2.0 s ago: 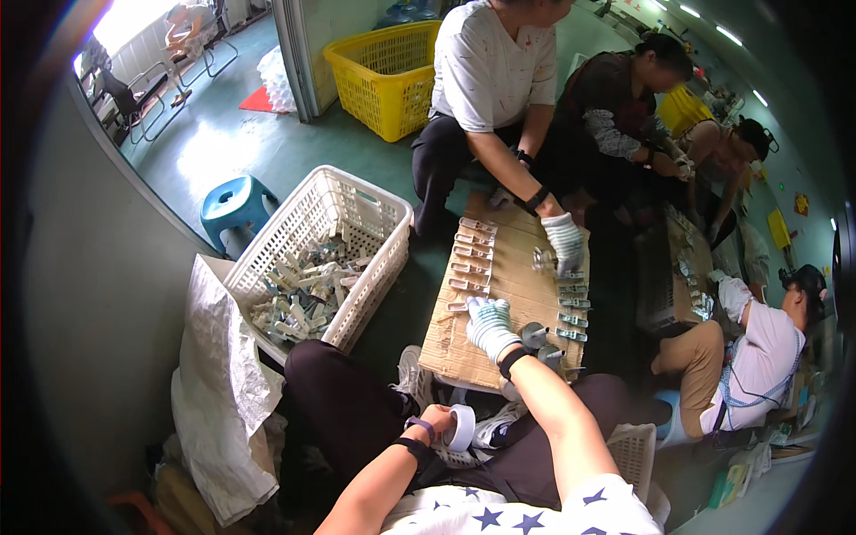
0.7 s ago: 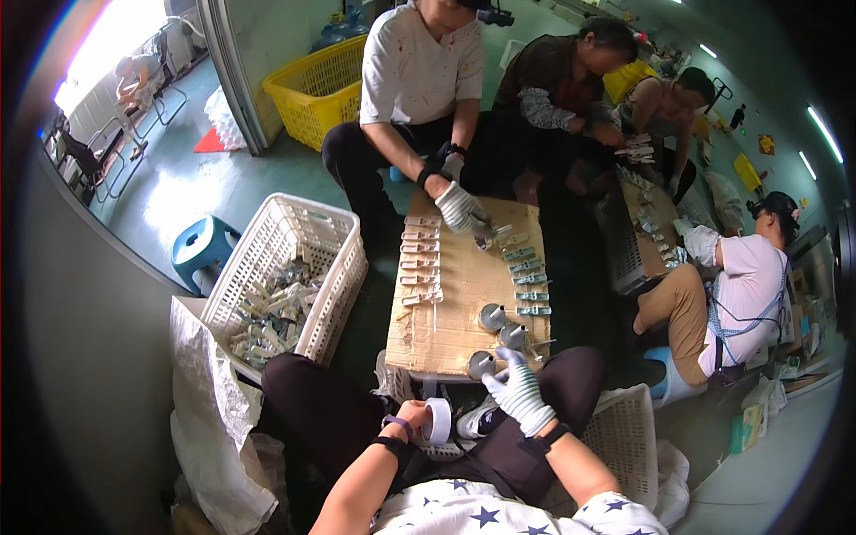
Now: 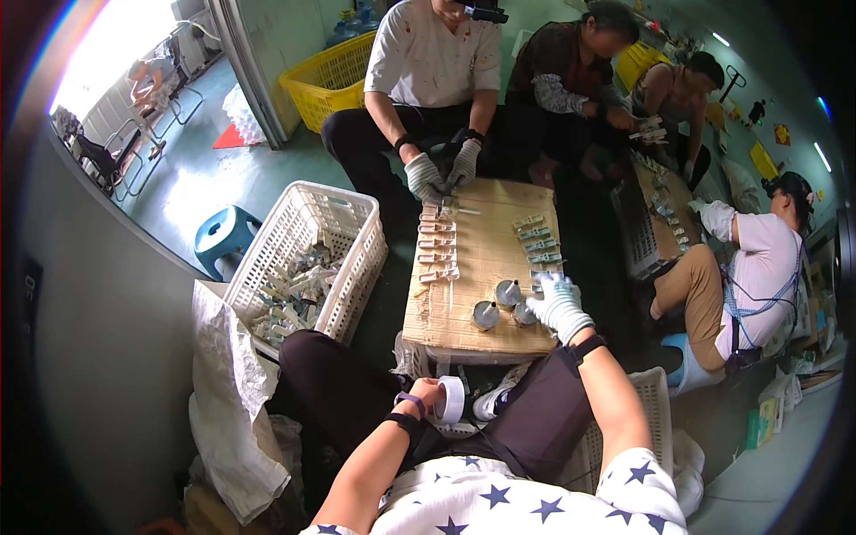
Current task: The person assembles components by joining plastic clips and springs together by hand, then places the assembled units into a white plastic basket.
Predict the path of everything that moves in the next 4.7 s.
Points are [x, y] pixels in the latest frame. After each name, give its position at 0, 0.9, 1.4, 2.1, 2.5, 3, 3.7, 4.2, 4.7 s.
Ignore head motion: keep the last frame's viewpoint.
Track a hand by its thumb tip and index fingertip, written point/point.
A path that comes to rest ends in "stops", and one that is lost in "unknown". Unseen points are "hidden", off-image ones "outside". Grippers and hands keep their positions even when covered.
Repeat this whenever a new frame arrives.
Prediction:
taped row of pink clips: [437, 243] [437, 243] [437, 243] [443, 238] [442, 238] [445, 259] [445, 259] hidden hidden
left hand: [450, 390]/[451, 389] [452, 389]/[454, 389] [456, 389]/[456, 388] [463, 389]/[463, 388] [459, 394]/[458, 391] [462, 388]/[460, 380] [454, 389]/[458, 388] [458, 395]/[462, 389] [459, 400]/[464, 370]
right hand: [534, 300]/[542, 281] [514, 288]/[506, 278] [432, 320]/[437, 290] [432, 280]/[434, 268] [429, 275]/[432, 267] [405, 370]/[400, 345] [451, 394]/[442, 401] [456, 389]/[446, 399] [462, 387]/[451, 398]

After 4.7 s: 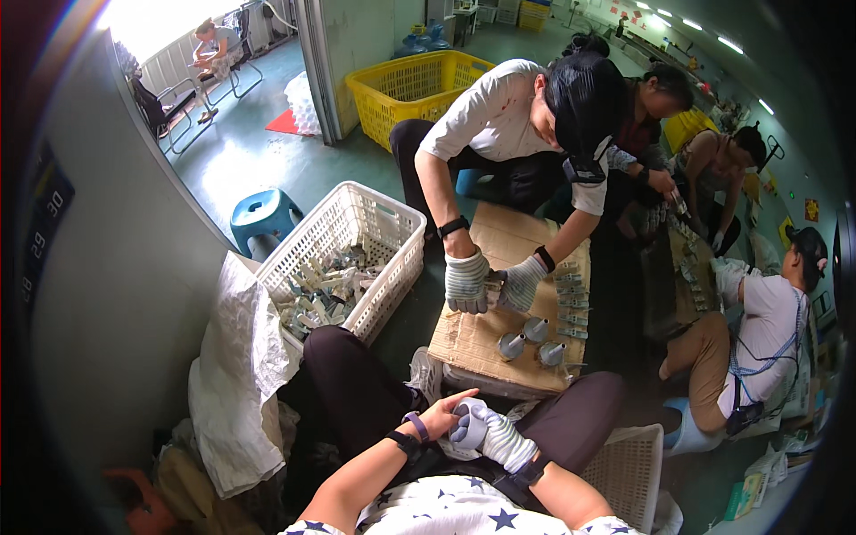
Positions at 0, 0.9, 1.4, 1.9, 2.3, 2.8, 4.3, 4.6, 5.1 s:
white tape roll: [468, 421] [464, 424] [460, 417] [458, 420] [457, 421] [461, 404] [456, 424] [464, 423] [464, 412]
white cross-shaped plastic pin: hidden [580, 365] [580, 365] [580, 365] [580, 365] [580, 365] [601, 355] [501, 380] [485, 358]
left hand: [470, 422]/[481, 394] [472, 418]/[480, 400] [466, 411]/[472, 397] [465, 413]/[470, 401] [464, 414]/[471, 401] [466, 402]/[469, 384] [462, 415]/[466, 413] [467, 410]/[472, 404] [465, 400]/[470, 391]
right hand: [479, 409]/[466, 417] [470, 411]/[457, 421] [463, 405]/[453, 417] [460, 407]/[453, 416] [460, 407]/[451, 416] [462, 396]/[452, 405] [605, 369]/[603, 365] [504, 390]/[506, 383] [488, 364]/[495, 360]

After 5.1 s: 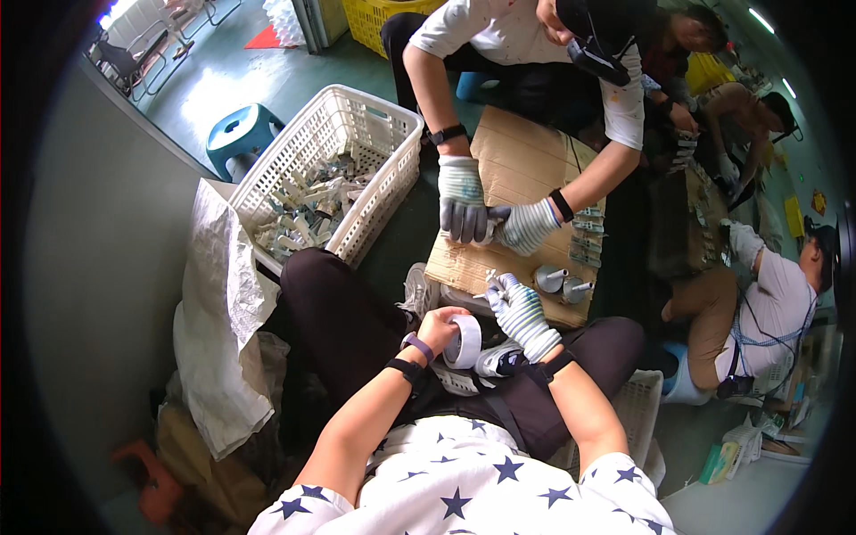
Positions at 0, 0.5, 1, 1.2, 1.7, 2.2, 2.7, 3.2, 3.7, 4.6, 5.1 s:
white tape roll: [463, 341] [459, 341] [468, 343] [464, 348] [466, 358] [460, 362] [443, 355] [450, 344] [496, 307] [492, 238] [493, 310]
white cross-shaped plastic pin: [491, 285] [477, 283] [478, 278] [478, 280] [464, 303] [466, 304] [633, 272] [583, 265] stops
left hand: [464, 328]/[470, 317] [471, 327]/[474, 318] [467, 330]/[472, 322] [466, 335]/[474, 327] [470, 342]/[476, 337] [459, 344]/[467, 336] [446, 342]/[458, 328] [453, 330]/[463, 314] [476, 283]/[493, 267] [500, 206]/[489, 163] [481, 107]/[451, 88]
right hand: [493, 290]/[500, 286] [480, 290]/[487, 285] [483, 286]/[490, 280] [483, 288]/[489, 281] [468, 308]/[474, 306] [474, 313]/[474, 306] [633, 266]/[628, 267] [586, 270]/[588, 265] [506, 311]/[494, 294] [482, 266]/[480, 232] [488, 368]/[474, 343]

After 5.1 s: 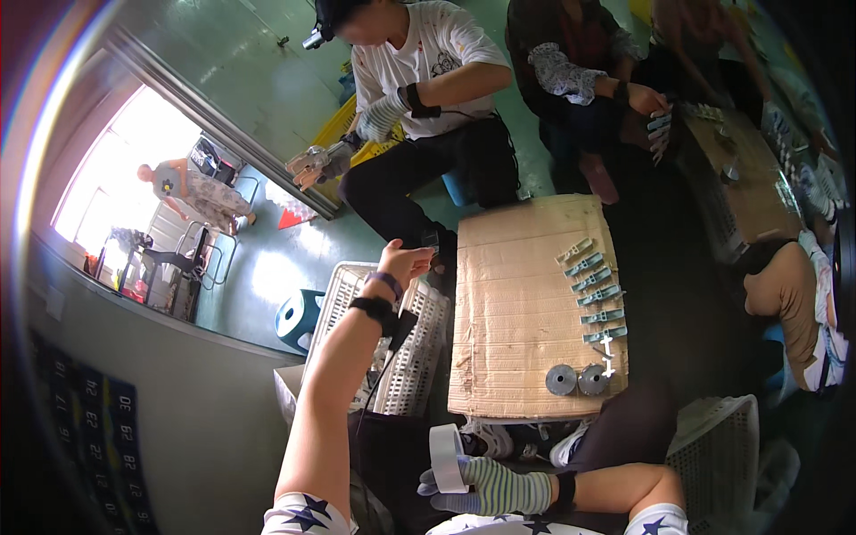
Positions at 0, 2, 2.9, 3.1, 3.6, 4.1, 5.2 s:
white tape roll: [448, 459] [480, 468] [501, 463] [498, 467] [502, 469] [500, 470] [505, 462]
taped row of blue-green clips: [595, 290] [595, 290] [550, 279] [552, 271] [579, 259] [563, 287] [581, 306]
left hand: [429, 251]/[406, 241] [483, 458]/[493, 439] [496, 455]/[504, 444] [497, 455]/[504, 445] [505, 456]/[510, 449] [500, 461]/[508, 451] [505, 451]/[511, 442]
right hand: [442, 505]/[430, 487] [474, 461]/[467, 464] [537, 322]/[541, 316] [555, 305]/[561, 300] [549, 302]/[562, 291] [572, 240]/[565, 229] [603, 285]/[608, 268]

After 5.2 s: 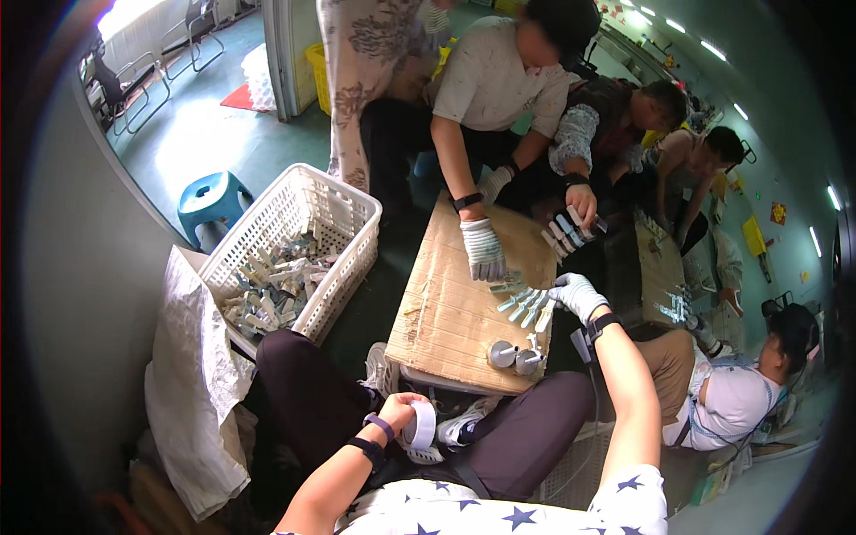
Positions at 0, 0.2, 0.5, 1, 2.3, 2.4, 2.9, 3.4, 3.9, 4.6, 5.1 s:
taped row of blue-green clips: [527, 304] [528, 305] [523, 308] [462, 288] [440, 255] [438, 257] [438, 259] stops
grey round part with stem: [502, 354] [502, 354] [502, 354] [502, 354] [502, 354] [502, 354] [502, 354] [502, 354] [502, 354] [507, 324] [505, 322]
right hand: [554, 294]/[558, 285] [553, 295]/[558, 285] [548, 297]/[550, 292] [495, 298]/[493, 298] [451, 285]/[472, 280] [451, 286]/[473, 279] [448, 288]/[476, 282] [440, 309]/[468, 299] [537, 368]/[555, 352] [512, 322]/[513, 323] [580, 309]/[583, 303]

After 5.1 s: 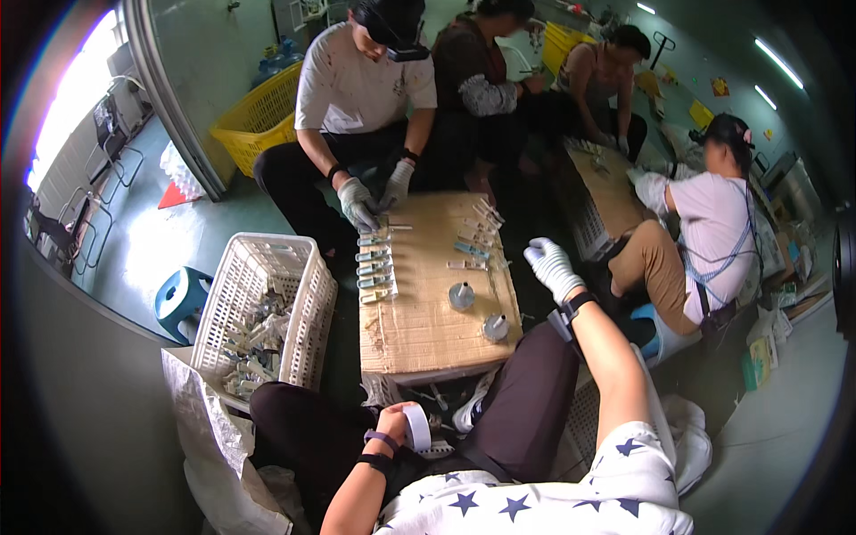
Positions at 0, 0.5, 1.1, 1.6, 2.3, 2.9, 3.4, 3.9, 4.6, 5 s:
white tape roll: [416, 428] [405, 435] [386, 422] [395, 425] [410, 429] [419, 435] stops
white cross-shaped plastic pin: [510, 311] [510, 311] [516, 331] [520, 333] [506, 252] [441, 369] [442, 412] [443, 450] stops
left hand: [414, 411]/[419, 407] [407, 416]/[412, 416] [382, 361]/[386, 363] [388, 340]/[392, 342] [412, 412]/[416, 410] [412, 430]/[422, 415] [423, 426]/[430, 412] stops
right hand: [529, 255]/[531, 248] [531, 278]/[532, 274] [523, 322]/[529, 318] [528, 327]/[537, 325] [503, 246]/[500, 237] [443, 373]/[436, 368] [420, 442]/[417, 444] [418, 440]/[414, 450] [417, 439]/[417, 452] [424, 438]/[425, 450]

